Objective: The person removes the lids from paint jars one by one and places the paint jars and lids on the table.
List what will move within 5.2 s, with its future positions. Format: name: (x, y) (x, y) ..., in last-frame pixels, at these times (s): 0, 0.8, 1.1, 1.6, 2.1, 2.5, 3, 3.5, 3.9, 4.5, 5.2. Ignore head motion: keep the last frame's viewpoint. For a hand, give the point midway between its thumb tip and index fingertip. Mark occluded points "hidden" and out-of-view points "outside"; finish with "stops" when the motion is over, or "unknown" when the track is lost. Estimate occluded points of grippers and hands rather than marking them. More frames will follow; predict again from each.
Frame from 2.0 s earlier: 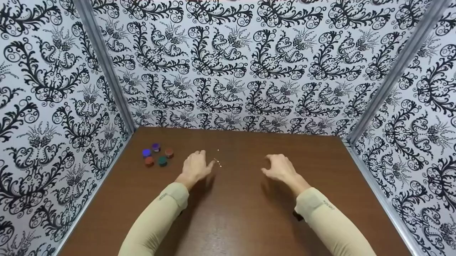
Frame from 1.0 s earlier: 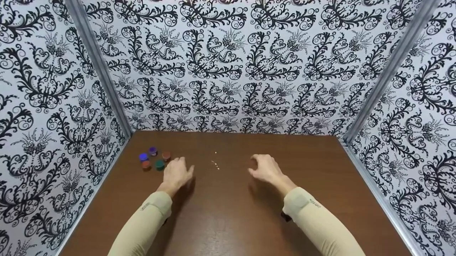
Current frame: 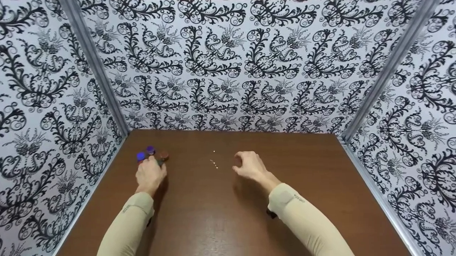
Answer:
small green paint jar: (159, 164) (158, 164) (158, 163) (159, 164) (165, 159) (173, 156) (188, 155) (201, 155) (212, 155) (222, 154) (226, 155)
green paint jar lid: (159, 161) (158, 161) (158, 161) (159, 162) (165, 156) (173, 153) (188, 152) (201, 152) (213, 152) (223, 151) (227, 152)
left hand: (159, 165) (159, 168) (159, 168) (159, 168) (166, 160) (174, 156) (189, 156) (204, 156) (217, 157) (224, 158) (229, 159)
right hand: (236, 164) (231, 168) (229, 168) (228, 169) (221, 164) (218, 162) (220, 159) (221, 156) (219, 155) (223, 155) (227, 156)

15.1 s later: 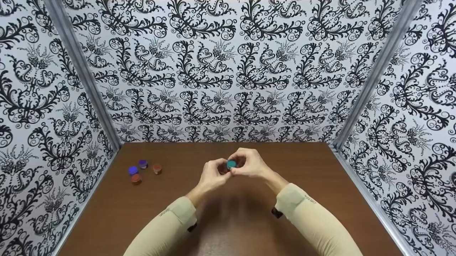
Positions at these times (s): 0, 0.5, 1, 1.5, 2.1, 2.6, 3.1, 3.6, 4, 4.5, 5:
small green paint jar: (230, 166) (229, 167) (231, 164) (232, 166) (234, 168) (234, 166) (235, 165) (237, 164) (237, 164) stops
green paint jar lid: (232, 164) (231, 164) (233, 163) (234, 164) (235, 166) (235, 164) (236, 162) (238, 162) (239, 160) (245, 159) (253, 161)
left hand: (234, 171) (234, 172) (235, 171) (237, 172) (237, 173) (238, 172) (238, 169) (240, 169) (242, 170) (242, 168) (245, 165)
right hand: (231, 168) (231, 166) (233, 165) (233, 167) (234, 169) (234, 167) (237, 166) (238, 165) (239, 163) (245, 162) (253, 164)

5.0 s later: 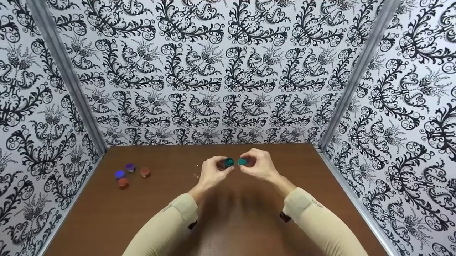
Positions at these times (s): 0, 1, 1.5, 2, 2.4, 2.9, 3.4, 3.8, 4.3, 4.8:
small green paint jar: (229, 163) (236, 157) (238, 155) (242, 155) (243, 155) (243, 158) (243, 163) (244, 165) (245, 169) (245, 171)
green paint jar lid: (242, 161) (251, 168) (255, 171) (257, 173) (256, 177) (256, 178) (255, 181) (256, 182) (258, 184) (257, 186)
left hand: (234, 166) (240, 161) (242, 159) (247, 158) (247, 158) (247, 161) (247, 166) (248, 168) (249, 173) (249, 175)
right hand: (242, 165) (252, 171) (255, 174) (257, 177) (257, 180) (256, 183) (255, 184) (256, 185) (257, 188) (256, 190)

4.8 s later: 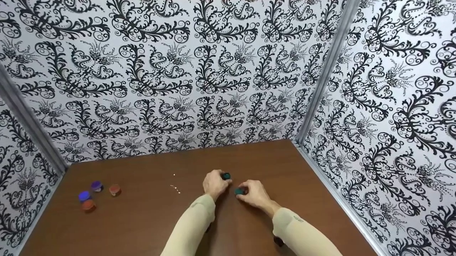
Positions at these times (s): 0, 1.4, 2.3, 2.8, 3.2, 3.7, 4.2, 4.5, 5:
left hand: (230, 179) (223, 179) (212, 174) (200, 174) (190, 176) (180, 180) (169, 185) (162, 187) (151, 188)
right hand: (239, 195) (240, 184) (230, 176) (225, 173) (221, 173) (214, 175) (207, 178) (205, 179) (201, 181)

